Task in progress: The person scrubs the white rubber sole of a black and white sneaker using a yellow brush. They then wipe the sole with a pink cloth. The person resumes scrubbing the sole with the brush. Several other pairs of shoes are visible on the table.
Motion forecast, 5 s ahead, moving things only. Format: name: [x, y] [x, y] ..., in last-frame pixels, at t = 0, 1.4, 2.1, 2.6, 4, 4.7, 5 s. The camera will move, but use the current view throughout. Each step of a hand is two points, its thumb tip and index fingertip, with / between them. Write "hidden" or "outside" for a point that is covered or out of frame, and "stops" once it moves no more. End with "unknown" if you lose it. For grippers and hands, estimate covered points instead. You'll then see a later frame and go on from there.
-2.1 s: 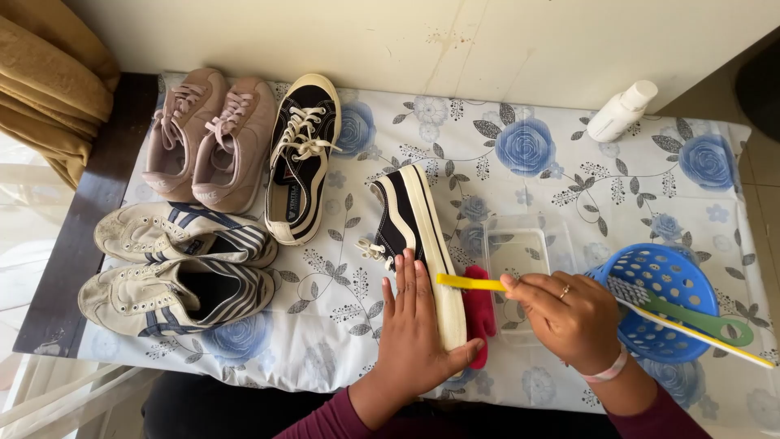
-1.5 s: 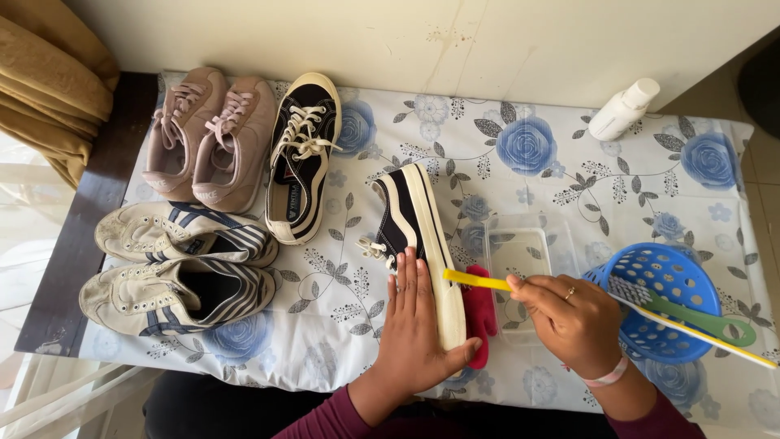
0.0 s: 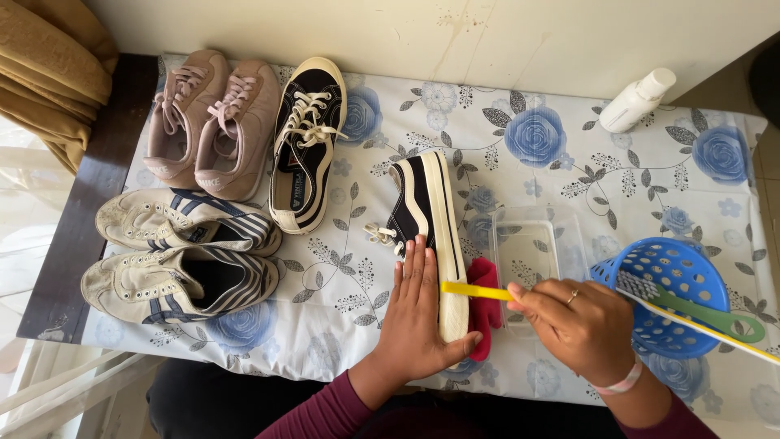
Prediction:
yellow brush: [483, 291] [485, 288] [477, 294] [483, 295] [473, 305] [469, 284] [468, 314]
right hand: [512, 298]/[508, 290] [512, 296]/[513, 288] [529, 310]/[506, 290] [544, 324]/[497, 303] [537, 315]/[490, 305] [541, 288]/[488, 283] [528, 328]/[486, 316]

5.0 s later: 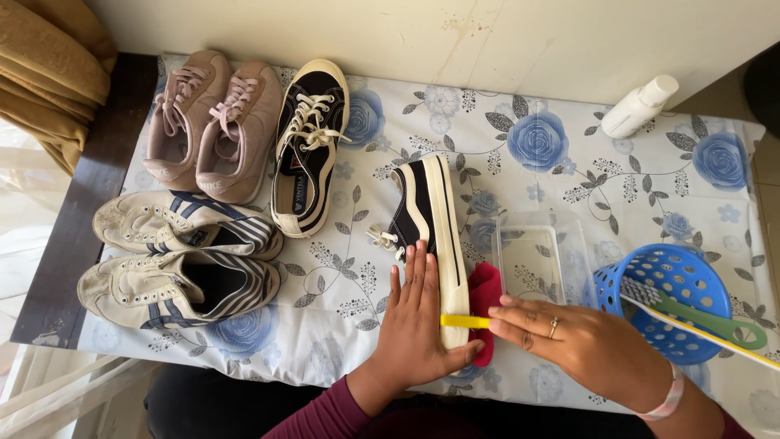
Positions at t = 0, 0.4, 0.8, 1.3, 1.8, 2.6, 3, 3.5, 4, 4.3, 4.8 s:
yellow brush: [474, 322] [467, 299] [479, 294] [478, 291] [480, 302] [479, 295] [474, 317] [463, 327] [471, 323] [475, 292] [476, 294]
right hand: [535, 336]/[493, 325] [520, 310]/[484, 296] [539, 303]/[497, 293] [546, 301]/[498, 293] [562, 312]/[500, 306] [540, 311]/[497, 299] [531, 335]/[496, 323] [528, 342]/[483, 332] [545, 345]/[493, 327] [540, 313]/[494, 294] [544, 315]/[497, 297]

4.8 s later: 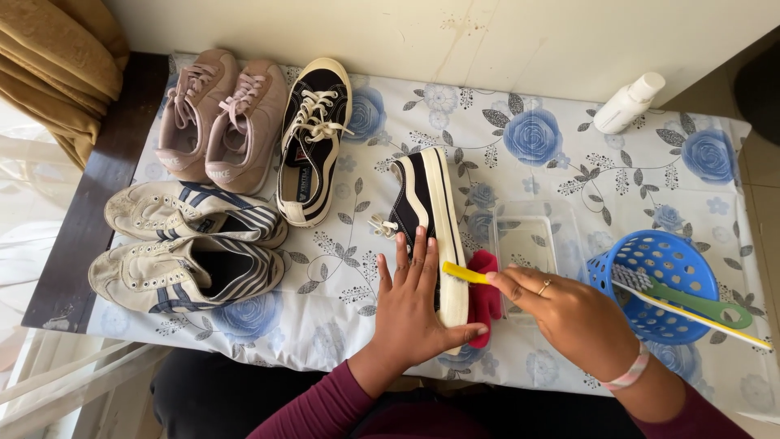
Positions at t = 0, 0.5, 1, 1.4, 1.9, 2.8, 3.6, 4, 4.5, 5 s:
yellow brush: [473, 276] [476, 298] [479, 302] [472, 298] [463, 297] [480, 293] [472, 278] [475, 281] [472, 289] [467, 295]
right hand: [538, 295]/[493, 277] [548, 314]/[498, 299] [550, 314]/[501, 302] [541, 315]/[490, 301] [536, 311]/[479, 298] [544, 303]/[501, 291] [538, 290]/[490, 277] [539, 292]/[494, 281] [530, 301]/[488, 288] [523, 308]/[483, 291]

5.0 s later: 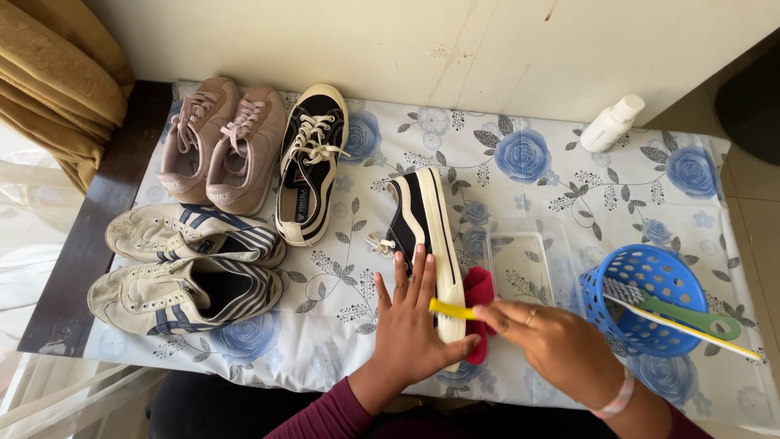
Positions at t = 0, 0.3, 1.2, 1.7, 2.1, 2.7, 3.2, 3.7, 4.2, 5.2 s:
yellow brush: [462, 312] [454, 316] [477, 295] [472, 295] [468, 329] [464, 327] [463, 321] [462, 316] [461, 309] [468, 302]
right hand: [517, 324]/[478, 308] [510, 330]/[470, 314] [536, 312]/[492, 295] [533, 310]/[490, 294] [540, 341]/[485, 326] [542, 338]/[480, 324] [536, 332]/[481, 318] [537, 327]/[478, 314] [534, 332]/[476, 314] [535, 324]/[481, 304]

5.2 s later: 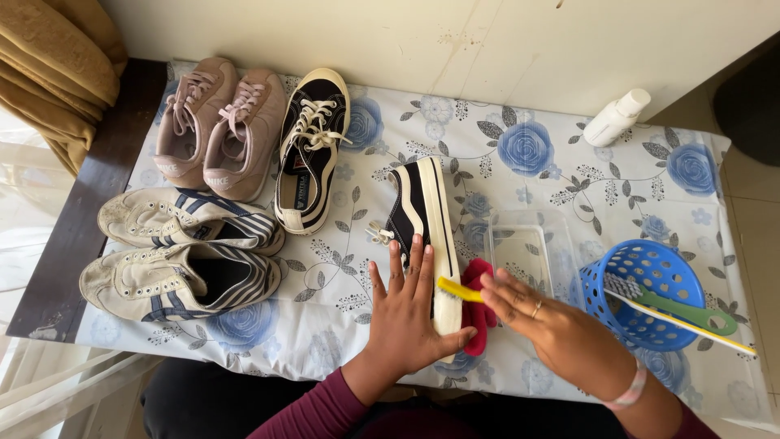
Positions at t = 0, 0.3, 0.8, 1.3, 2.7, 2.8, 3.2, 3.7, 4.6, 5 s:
yellow brush: [469, 294] [465, 305] [470, 301] [468, 314] [470, 275] [469, 265] [468, 289] [461, 274] [469, 282] [465, 295]
right hand: [536, 317]/[484, 296] [537, 318]/[479, 302] [551, 314]/[482, 298] [546, 327]/[481, 316] [549, 280]/[482, 271] [544, 272]/[482, 260] [547, 292]/[483, 284] [541, 275]/[472, 268] [544, 282]/[481, 275] [545, 292]/[478, 286]

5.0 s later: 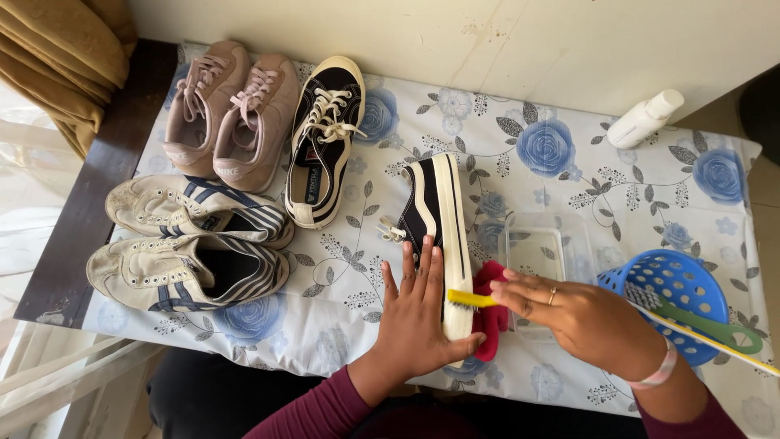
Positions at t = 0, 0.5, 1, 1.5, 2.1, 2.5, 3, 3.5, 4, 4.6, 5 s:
yellow brush: [479, 300] [474, 266] [480, 244] [473, 242] [472, 235] [470, 253] [477, 256] [480, 252] [481, 231] [483, 246] [489, 214]
right hand: [563, 302]/[494, 293] [551, 273]/[491, 260] [558, 252]/[491, 241] [557, 242]/[485, 240] [553, 241]/[483, 232] [559, 261]/[484, 247] [564, 271]/[489, 252] [562, 272]/[493, 246] [571, 247]/[493, 228] [565, 258]/[496, 242] [566, 229]/[499, 207]

